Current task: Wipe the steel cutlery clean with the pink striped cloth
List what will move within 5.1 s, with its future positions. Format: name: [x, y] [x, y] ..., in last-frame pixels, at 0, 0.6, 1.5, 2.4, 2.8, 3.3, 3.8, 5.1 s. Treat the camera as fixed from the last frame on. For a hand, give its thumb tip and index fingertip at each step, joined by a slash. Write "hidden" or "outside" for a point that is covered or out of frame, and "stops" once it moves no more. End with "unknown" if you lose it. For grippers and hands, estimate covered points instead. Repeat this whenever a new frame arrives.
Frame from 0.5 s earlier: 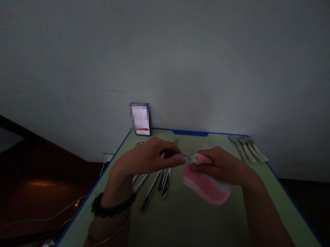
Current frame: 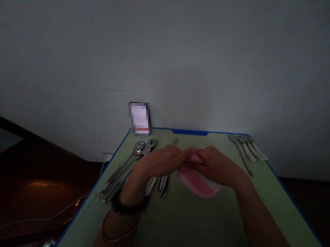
pink striped cloth: [198, 178] [191, 171] [210, 176] [210, 173] [207, 164] [209, 170] [203, 169] [194, 166]
steel spoon: hidden hidden [188, 155] [191, 154] [196, 147] [193, 154] [187, 152] [187, 145]
left hand: [189, 156]/[184, 166] [178, 155]/[176, 160] [178, 147]/[165, 156] [176, 154]/[178, 147] [194, 155]/[195, 147] [179, 150]/[181, 142] [178, 151]/[181, 144] [183, 149]/[185, 142]
right hand: [188, 165]/[191, 166] [186, 158]/[191, 163] [198, 163]/[204, 171] [199, 161]/[204, 166] [197, 149]/[200, 158] [196, 161]/[204, 166] [198, 150]/[199, 158] [196, 149]/[192, 155]

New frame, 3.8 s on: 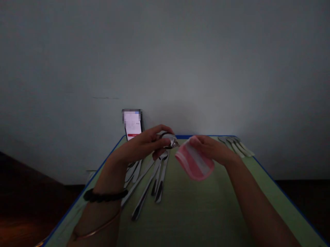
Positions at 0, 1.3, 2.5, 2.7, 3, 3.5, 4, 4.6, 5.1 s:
pink striped cloth: [195, 160] [186, 158] [216, 167] [214, 173] [206, 182] [213, 176] [201, 174] [220, 168] [206, 172]
steel spoon: [179, 145] [178, 138] [186, 149] [184, 156] [184, 160] [191, 154] [183, 155] [190, 151] [190, 153]
left hand: [170, 142]/[173, 138] [175, 140]/[176, 137] [166, 139]/[170, 149] [177, 149]/[172, 167] [184, 160]/[174, 170] [185, 160]/[186, 150] [178, 159]/[181, 153] [173, 154]/[175, 146] [188, 160]/[191, 153]
right hand: [188, 141]/[191, 151] [186, 139]/[184, 149] [199, 154]/[205, 160] [196, 160]/[204, 165] [186, 166]/[196, 173] [192, 156]/[198, 165] [184, 158]/[191, 165] [201, 152]/[209, 161] [190, 156]/[195, 163]

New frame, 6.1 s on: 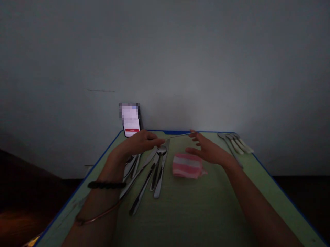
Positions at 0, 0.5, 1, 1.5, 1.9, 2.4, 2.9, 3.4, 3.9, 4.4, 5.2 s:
steel spoon: [177, 137] [176, 145] [226, 143] [230, 145] [230, 145] [229, 145] [227, 143] [227, 144] [225, 144] [217, 145] [220, 143]
right hand: [186, 153]/[186, 135] [182, 147]/[180, 140] [223, 137]/[223, 138] [231, 141]/[230, 143] [232, 142]/[233, 144] [227, 142]/[231, 144] [228, 139]/[230, 141] [229, 141]/[229, 142] [225, 141]/[226, 143] [215, 143]/[218, 145] [219, 140]/[222, 141]

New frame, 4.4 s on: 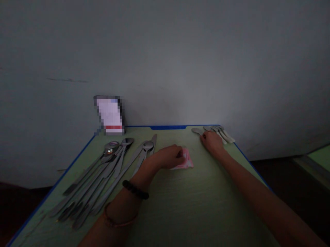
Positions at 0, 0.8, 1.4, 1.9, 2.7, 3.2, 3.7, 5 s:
pink striped cloth: [184, 159] [184, 159] [167, 161] [162, 160] [183, 138] [187, 137] [186, 134] [183, 148]
steel spoon: [144, 158] [144, 158] [143, 165] [144, 166] [163, 159] [166, 154] [166, 158] [170, 157]
left hand: [184, 160]/[180, 161] [184, 160]/[180, 162] [149, 158]/[142, 158] [149, 158]/[147, 159] [168, 151]/[171, 152] [167, 151]/[171, 148] [169, 153]/[169, 147] [172, 154]/[173, 152]
right hand: [201, 137]/[204, 138] [205, 134]/[208, 134] [169, 153]/[171, 156] [162, 172]/[162, 158] [192, 134]/[188, 133] [195, 134]/[191, 133] [195, 132]/[191, 132] [187, 135]/[185, 138]

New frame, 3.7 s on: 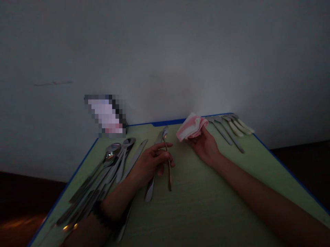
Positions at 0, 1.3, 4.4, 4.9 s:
pink striped cloth: [191, 128] [188, 145] [182, 150] [179, 145]
left hand: [170, 153]/[171, 146] [174, 155]/[176, 151] [169, 151]/[175, 160] [178, 164]/[176, 175]
right hand: [202, 125]/[196, 126] [192, 130]/[190, 134] [181, 139]/[173, 142] [182, 143]/[176, 145]

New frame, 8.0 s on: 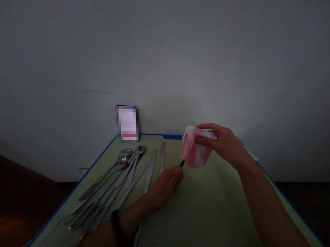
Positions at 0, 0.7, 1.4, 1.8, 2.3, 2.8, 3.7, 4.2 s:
pink striped cloth: [196, 146] [176, 151] [179, 148] [192, 145] [181, 149] [186, 147] [194, 143] [189, 146]
steel spoon: [185, 159] [184, 158] [186, 159] [187, 160] [184, 161] [196, 154] [193, 158] [185, 162]
left hand: [181, 168]/[177, 185] [182, 169]/[178, 184] [183, 169]/[178, 185] [184, 168]/[179, 183] [185, 167]/[181, 183] [188, 172]/[190, 181] [188, 172]/[185, 185] [186, 170]/[186, 179]
right hand: [198, 140]/[195, 129] [186, 141]/[179, 143] [193, 139]/[185, 147] [196, 134]/[193, 138] [195, 139]/[186, 140] unknown

